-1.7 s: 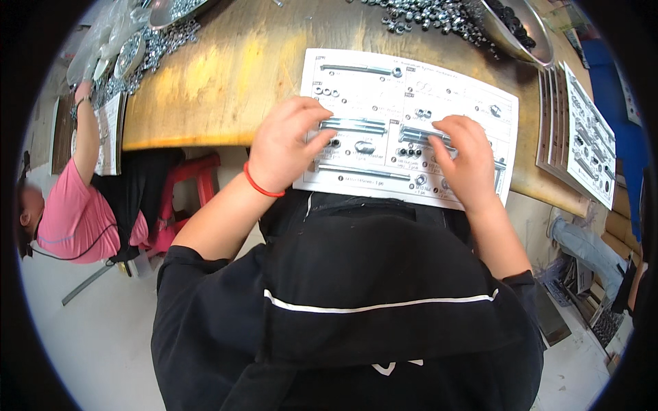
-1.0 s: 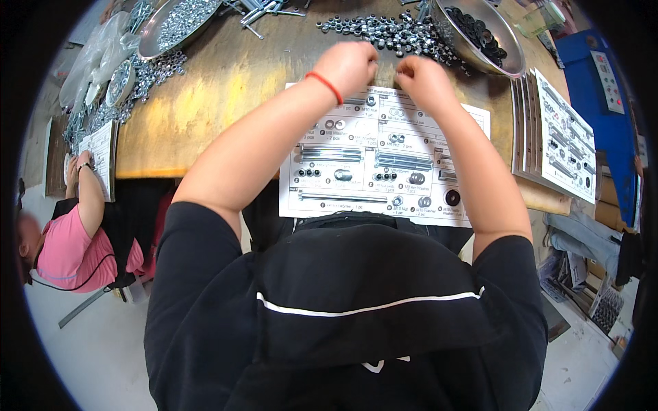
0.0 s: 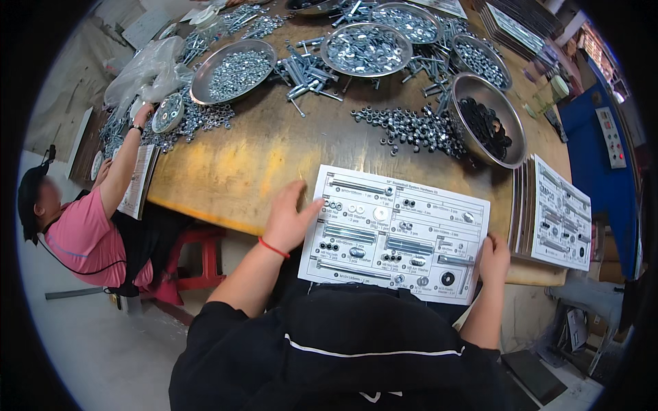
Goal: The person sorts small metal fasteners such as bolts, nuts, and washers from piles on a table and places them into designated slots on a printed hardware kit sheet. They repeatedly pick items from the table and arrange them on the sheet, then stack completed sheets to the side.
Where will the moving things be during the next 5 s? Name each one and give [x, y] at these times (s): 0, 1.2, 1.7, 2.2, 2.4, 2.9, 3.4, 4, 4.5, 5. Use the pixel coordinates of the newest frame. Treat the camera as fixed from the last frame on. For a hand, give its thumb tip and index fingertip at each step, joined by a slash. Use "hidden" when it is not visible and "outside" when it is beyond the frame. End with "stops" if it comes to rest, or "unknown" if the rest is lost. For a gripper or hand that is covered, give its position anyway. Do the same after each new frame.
printed hardware kit sheet: [394, 234] [381, 218] stops
long steel bolt: hidden hidden hidden [401, 129] [411, 138] [416, 177] [421, 181] [407, 175] stops
long steel bolt: hidden hidden hidden [406, 148] [449, 148] [443, 186] [448, 188] [449, 183] stops
pair of long steel bolts: hidden hidden hidden hidden hidden hidden hidden hidden [453, 128] [426, 199]
left hand: [318, 203]/[301, 184] [293, 164]/[293, 168] [293, 162]/[291, 165] [396, 140]/[399, 134] [403, 152]/[405, 136] [402, 172]/[401, 171] [407, 170]/[405, 164] [417, 95]/[412, 90] [423, 137]/[414, 144] [389, 194]/[389, 187]
right hand: [488, 240]/[490, 234] [423, 111]/[431, 103] [415, 107]/[420, 111] [396, 160]/[399, 158] [453, 168]/[450, 159] [457, 189]/[455, 186] [464, 187]/[463, 184] [479, 190]/[478, 198] [476, 184]/[471, 183] [465, 200]/[464, 192]

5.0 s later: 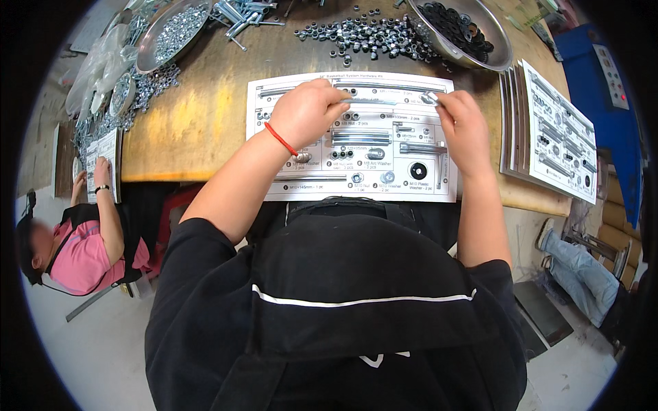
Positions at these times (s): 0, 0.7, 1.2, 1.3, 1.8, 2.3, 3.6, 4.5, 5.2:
printed hardware kit sheet: [352, 136] [352, 136] [352, 136] [352, 136] [352, 136] [352, 136] [375, 146] [530, 237] [574, 167]
left hand: [345, 107]/[345, 100] [343, 107]/[339, 107] [340, 108]/[336, 108] [340, 108]/[337, 105] [315, 113]/[311, 103] [248, 146]/[239, 129] [241, 125]/[261, 113] [495, 172]/[498, 169] [530, 127]/[529, 116]
right hand: [439, 106]/[437, 98] [425, 117]/[421, 112] [423, 116]/[420, 110] [422, 116]/[420, 110] [428, 117]/[433, 106] [474, 147]/[479, 134] [506, 196]/[515, 175] [557, 309]/[561, 306] [609, 209]/[610, 207]

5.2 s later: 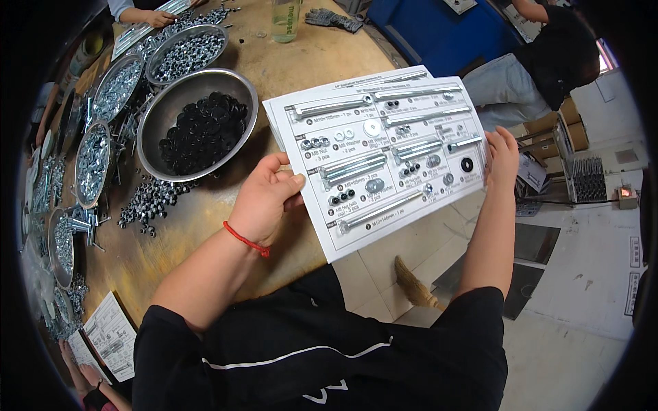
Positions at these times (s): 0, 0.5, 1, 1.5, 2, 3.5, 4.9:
printed hardware kit sheet: [391, 157] [377, 138] [358, 129] stops
printed hardware kit sheet: [111, 335] [111, 335] [111, 335] [111, 335] [174, 281] [216, 254] [209, 267]
short thick steel bolts: hidden hidden hidden hidden hidden [90, 256] [224, 289]
left hand: [300, 178]/[301, 161] [300, 158]/[299, 147] [256, 190]/[255, 178] [120, 316]/[127, 316] [142, 360]/[142, 356] [98, 250]/[98, 250] [152, 293]/[142, 277]
right hand: [492, 133]/[494, 128] [470, 102]/[471, 99] [477, 138]/[475, 130] [222, 289]/[217, 278] [206, 221]/[198, 199] [278, 163]/[276, 160] [255, 271]/[248, 262]

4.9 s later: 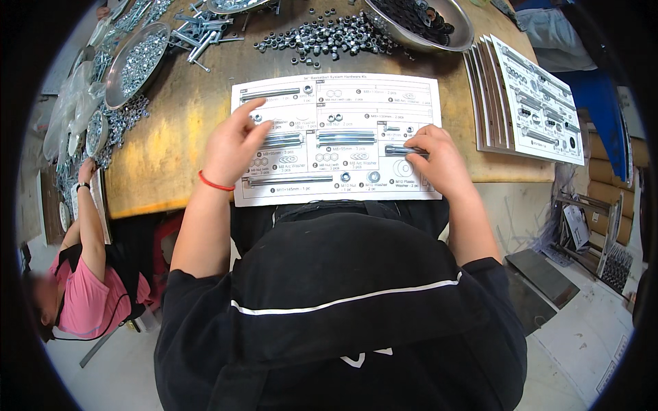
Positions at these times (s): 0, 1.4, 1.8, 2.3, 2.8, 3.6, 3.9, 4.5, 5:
black plastic washer: hidden hidden [429, 13] [423, 73] [402, 178] stops
left hand: [269, 127]/[264, 105] [217, 132]/[214, 128] [216, 132]/[214, 128] [215, 131]/[213, 127] [225, 134]/[218, 125] [263, 108]/[261, 94] [316, 59]/[312, 58] [293, 67]/[289, 64] [310, 66]/[311, 59]
right hand: [412, 157]/[409, 145] [431, 28]/[421, 18] [436, 22]/[428, 3] [444, 79]/[443, 70] [425, 159]/[428, 150] [420, 108]/[420, 95] [340, 60]/[340, 53] [344, 54]/[342, 49] [351, 76]/[350, 64]

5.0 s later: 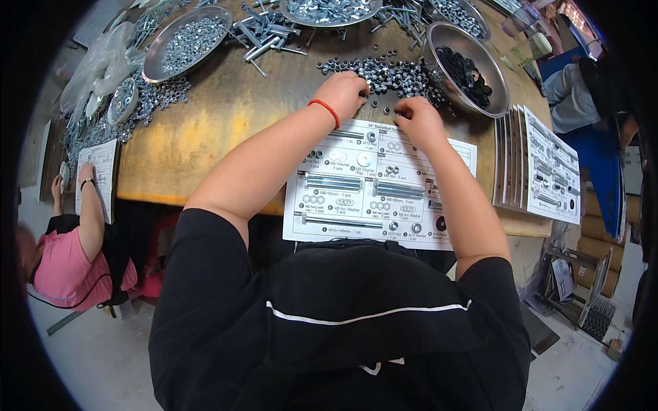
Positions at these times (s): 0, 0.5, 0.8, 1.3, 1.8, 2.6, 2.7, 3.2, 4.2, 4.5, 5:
printed hardware kit sheet: [378, 185] [378, 185] [378, 185] [378, 185] [378, 185] [378, 185] [378, 185] [378, 185] [377, 180] [371, 172] [375, 178]
three lock nuts: [363, 95] [326, 96] [317, 195] [316, 197] stops
three lock nuts: [399, 112] [371, 105] [372, 102] [376, 207] [380, 199] stops
pair of lock nuts: hidden hidden hidden hidden hidden [384, 99] [384, 100] [374, 110] [389, 136] stops
left hand: [362, 99]/[363, 92] [326, 105]/[325, 97] [312, 198]/[317, 190] [312, 198]/[315, 187] [351, 109]/[350, 96] [376, 104]/[365, 104] [371, 104]/[355, 105] [280, 110]/[273, 116] [301, 158]/[293, 137] [292, 143]/[286, 129] [360, 60]/[355, 49]
right hand: [396, 118]/[397, 106] [371, 107]/[369, 99] [375, 105]/[375, 96] [383, 208]/[379, 200] [399, 118]/[398, 103] [387, 101]/[385, 93] [383, 106]/[380, 95] [377, 116]/[376, 110] [474, 185]/[474, 176] [471, 172]/[469, 170] [478, 166]/[473, 168]

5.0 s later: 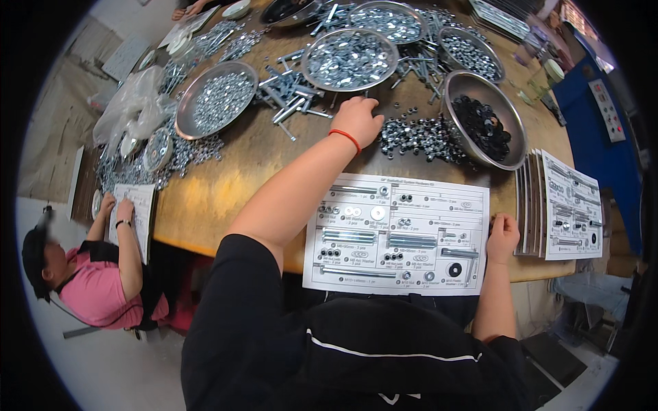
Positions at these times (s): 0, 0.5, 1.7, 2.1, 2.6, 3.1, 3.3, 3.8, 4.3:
long steel bolt: hidden hidden [437, 163] [424, 185] [421, 187] [418, 192] stops
long steel bolt: hidden hidden [488, 186] [456, 193] [450, 192] [457, 196] stops
left hand: [379, 118]/[374, 105] [427, 84]/[423, 74] [419, 173]/[422, 160] [403, 178]/[403, 177] [400, 185]/[399, 185] [407, 168]/[403, 164] [414, 121]/[406, 116] [410, 88]/[404, 85] [430, 164]/[418, 172]
right hand: [498, 215]/[495, 216] [491, 220]/[489, 221] [478, 185]/[477, 185] [462, 196]/[463, 193] [459, 196]/[458, 192] [472, 200]/[472, 197] [493, 215]/[492, 216] [490, 213]/[490, 219] [479, 203]/[473, 195]

